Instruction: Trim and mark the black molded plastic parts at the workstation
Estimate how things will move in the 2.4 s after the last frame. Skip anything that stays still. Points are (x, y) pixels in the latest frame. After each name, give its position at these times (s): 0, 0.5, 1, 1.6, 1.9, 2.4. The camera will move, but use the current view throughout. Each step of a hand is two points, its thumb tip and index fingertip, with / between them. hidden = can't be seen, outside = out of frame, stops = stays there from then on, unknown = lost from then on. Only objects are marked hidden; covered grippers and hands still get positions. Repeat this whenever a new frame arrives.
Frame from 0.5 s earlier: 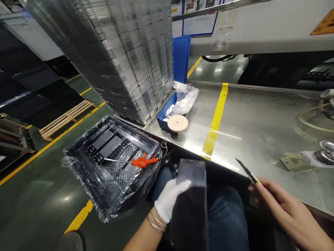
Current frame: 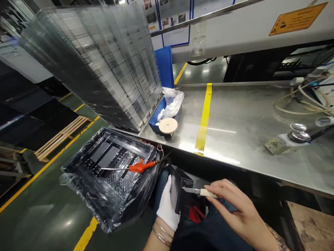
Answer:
black molded plastic housing: (182, 193) (176, 190) (175, 189) (185, 203) (181, 196) (185, 198)
slim trimming knife: (202, 192) (215, 215) (210, 246) (200, 181) (198, 189) (217, 193)
left hand: (175, 185)/(174, 180) (166, 171)/(179, 171) (162, 173)/(169, 176) (174, 184)/(192, 185) (187, 193)/(185, 169) (193, 206)/(181, 172)
right hand: (211, 197)/(205, 190) (220, 213)/(217, 219) (212, 238)/outside (191, 181)/(195, 189) (202, 189)/(201, 192) (218, 191)/(215, 191)

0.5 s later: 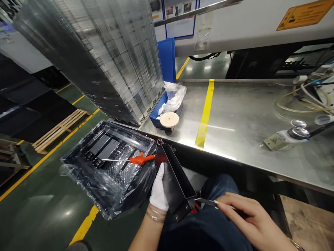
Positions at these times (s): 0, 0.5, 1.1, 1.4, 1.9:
black molded plastic housing: (175, 181) (174, 181) (184, 193) (180, 187) (184, 189)
slim trimming knife: (214, 204) (207, 231) (201, 172) (199, 179) (218, 183)
left hand: (166, 163)/(178, 164) (162, 165)/(168, 168) (174, 176)/(191, 177) (187, 184)/(185, 162) (192, 196)/(180, 165)
right hand: (218, 202)/(214, 208) (209, 225)/(216, 238) (191, 173)/(195, 180) (201, 180)/(200, 183) (218, 182)/(214, 183)

